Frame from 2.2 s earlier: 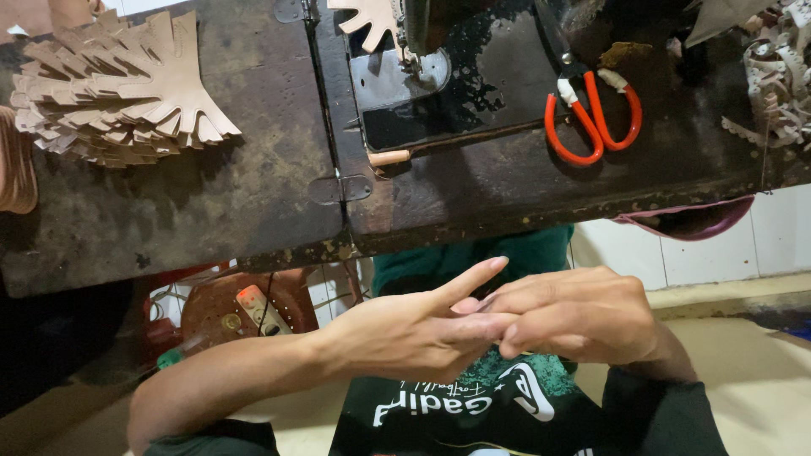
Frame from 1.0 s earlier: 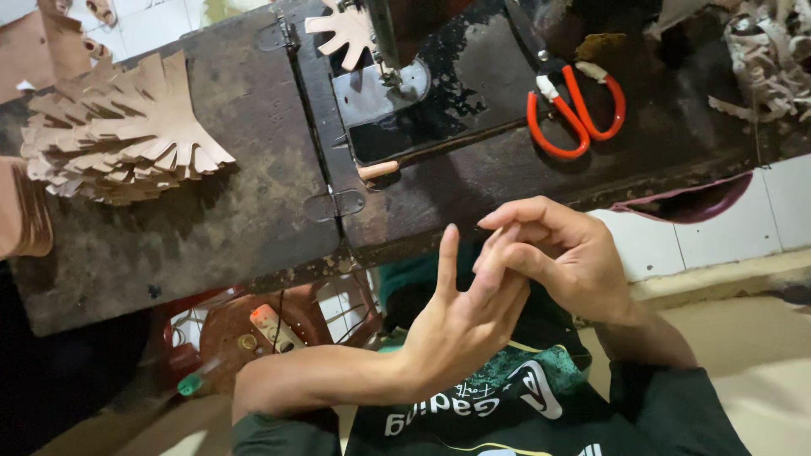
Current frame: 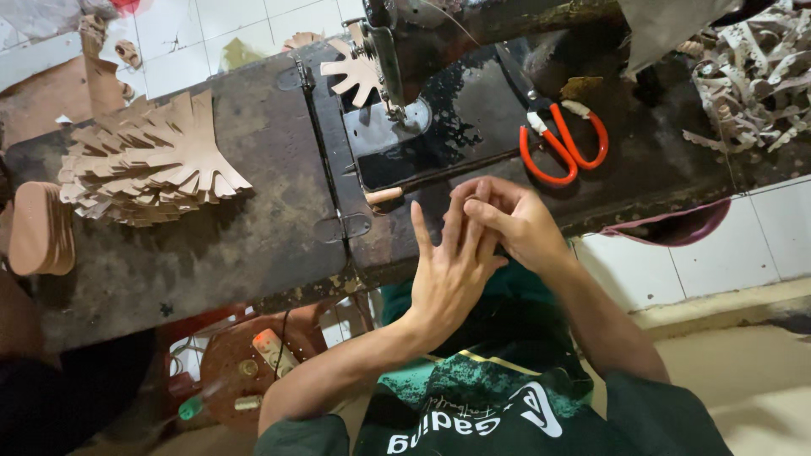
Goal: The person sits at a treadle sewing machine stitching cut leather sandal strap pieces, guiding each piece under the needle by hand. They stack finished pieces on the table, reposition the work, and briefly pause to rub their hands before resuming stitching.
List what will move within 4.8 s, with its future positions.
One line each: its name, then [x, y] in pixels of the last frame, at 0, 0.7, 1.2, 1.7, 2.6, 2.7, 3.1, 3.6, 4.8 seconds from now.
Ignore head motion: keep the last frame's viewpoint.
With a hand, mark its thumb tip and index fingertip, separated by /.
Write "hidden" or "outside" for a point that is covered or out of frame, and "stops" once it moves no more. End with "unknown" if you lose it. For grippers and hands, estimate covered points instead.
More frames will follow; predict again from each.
left hand: [499, 259]/[490, 207] [490, 274]/[500, 223] [501, 287]/[517, 236] [490, 297]/[508, 238] [485, 307]/[492, 273] [480, 313]/[487, 281] [519, 333]/[532, 323] [527, 401]/[546, 380] [534, 386]/[543, 377]
right hand: [474, 204]/[459, 196] [489, 231]/[474, 226] [516, 249]/[495, 243] [533, 236]/[506, 232] [497, 300]/[491, 271] [495, 307]/[485, 280] [518, 294]/[502, 248] [521, 299]/[514, 265] [518, 320]/[507, 301]

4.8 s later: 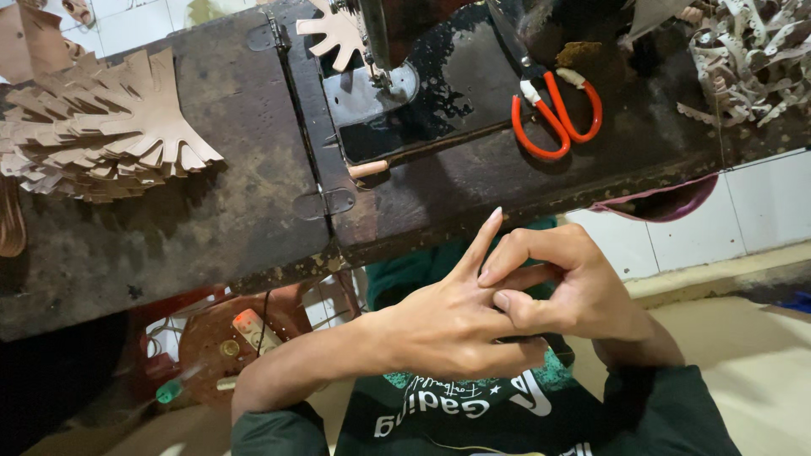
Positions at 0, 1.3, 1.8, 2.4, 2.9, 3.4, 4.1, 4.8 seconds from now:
left hand: [523, 363]/[532, 354] [519, 391]/[527, 382] [513, 387]/[519, 375] [517, 360]/[508, 342] [447, 293]/[458, 155] [485, 260]/[490, 192] [477, 271]/[488, 240] [473, 291]/[470, 275]
right hand: [507, 298]/[497, 278] [531, 252]/[515, 242] [505, 284]/[496, 249] [513, 245]/[487, 221] [516, 220]/[494, 210] [521, 200]/[492, 195] [479, 274]/[490, 230] [498, 252]/[494, 214]

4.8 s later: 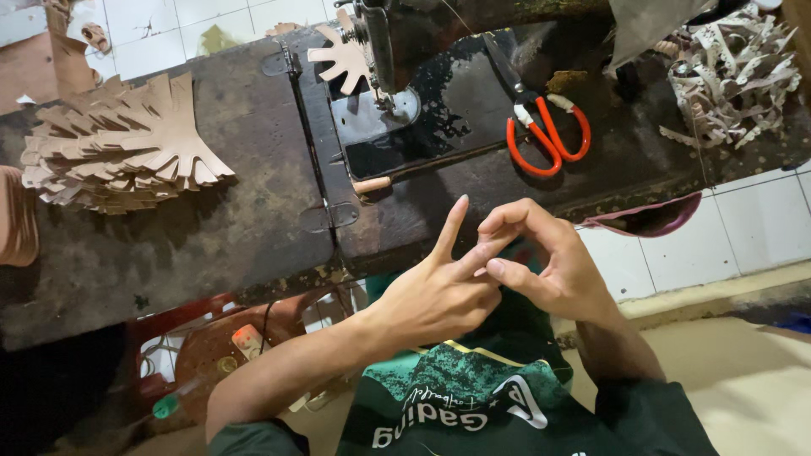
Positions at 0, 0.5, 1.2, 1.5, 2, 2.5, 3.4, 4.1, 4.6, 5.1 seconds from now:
tan fringed leather sandal piece: [172, 138] [172, 138] [172, 138] [173, 138] [256, 139] [446, 168] [438, 167] [435, 170] [393, 182] [397, 178]
thin pale trim strip: hidden hidden hidden hidden hidden hidden hidden [768, 23] [570, 100] [398, 142]
left hand: [471, 304]/[467, 289] [478, 318]/[479, 298] [357, 175]/[359, 152] [190, 76]/[171, 48] [218, 99]/[216, 74] [434, 128]/[426, 101] [431, 124]/[425, 99] [434, 126]/[431, 104] [385, 146]/[380, 136] [392, 165]/[381, 140]
right hand: [494, 265]/[490, 230] [486, 286]/[491, 228] [445, 187]/[444, 175] [427, 172]/[429, 160] [432, 175]/[438, 181] [727, 64]/[720, 71] [762, 37]/[773, 23] [790, 15]/[789, 1] [610, 103]/[630, 97] [405, 158]/[409, 147]

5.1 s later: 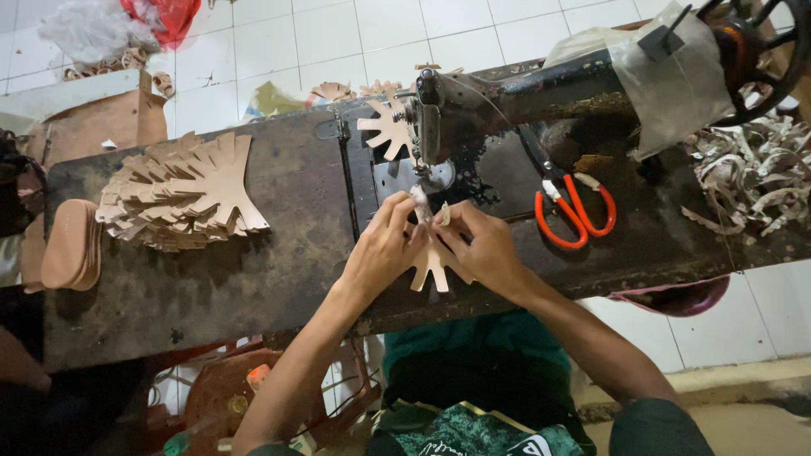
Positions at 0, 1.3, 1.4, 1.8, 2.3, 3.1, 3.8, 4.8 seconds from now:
thin pale trim strip: [431, 212] [435, 231] [437, 225] [437, 220] [438, 219] [433, 220] [434, 230] [437, 228]
left hand: [423, 232]/[415, 209] [420, 235]/[426, 215] [421, 235]/[429, 210] [430, 230]/[431, 208] [430, 230]/[432, 204] [423, 229]/[425, 205] [423, 225]/[427, 203] [421, 219]/[422, 199]
right hand: [436, 227]/[441, 217] [439, 265]/[444, 246] [444, 258]/[451, 237] [443, 230]/[441, 210] [447, 231]/[442, 209] [440, 231]/[436, 209] [446, 211]/[436, 195] [443, 141]/[438, 115]

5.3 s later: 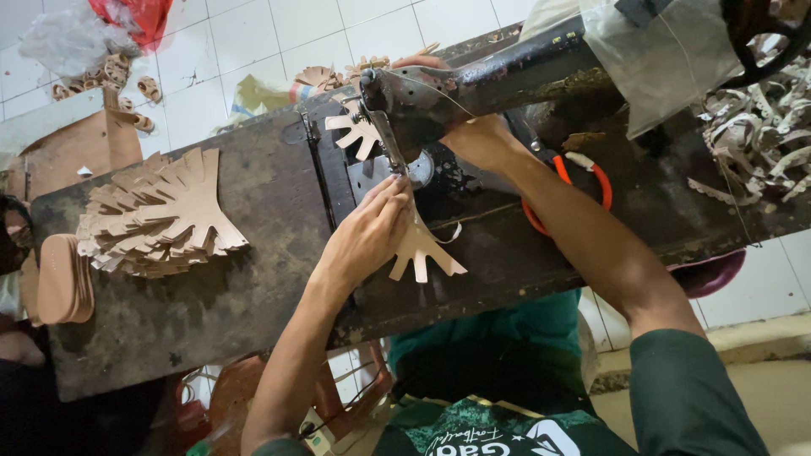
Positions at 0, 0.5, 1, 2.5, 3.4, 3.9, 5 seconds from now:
tan fringed leather sandal piece: [413, 233] [412, 234] [413, 228] [414, 223] [411, 220] [410, 212] [401, 201]
thin pale trim strip: [423, 223] [422, 222] [422, 214] [417, 203] [418, 203] [420, 198] [411, 190]
right hand: [417, 128]/[412, 113] [429, 190]/[422, 180] [426, 199]/[415, 184] [427, 199]/[422, 188] [434, 195]/[416, 182] stops

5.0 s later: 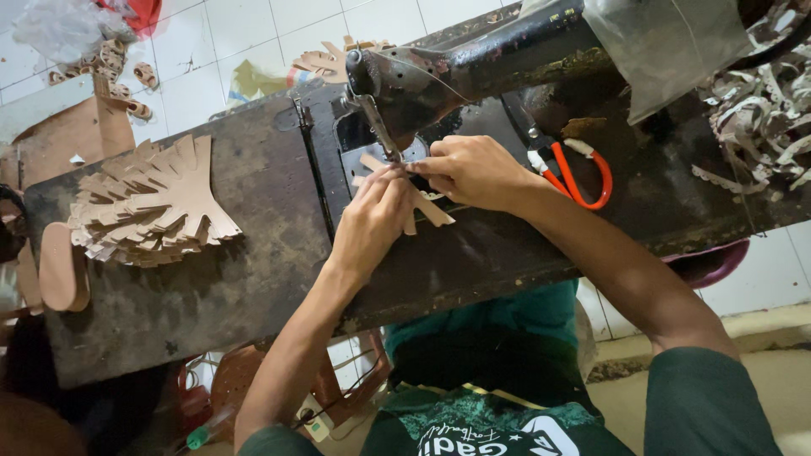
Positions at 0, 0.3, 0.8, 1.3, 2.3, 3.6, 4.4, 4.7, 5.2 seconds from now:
tan fringed leather sandal piece: [398, 189] [394, 185] [394, 179] [394, 179] [387, 171] [380, 164] [382, 158] [380, 154] [379, 149]
thin pale trim strip: [408, 177] [406, 176] [406, 170] [406, 172] [404, 167] [401, 166] stops

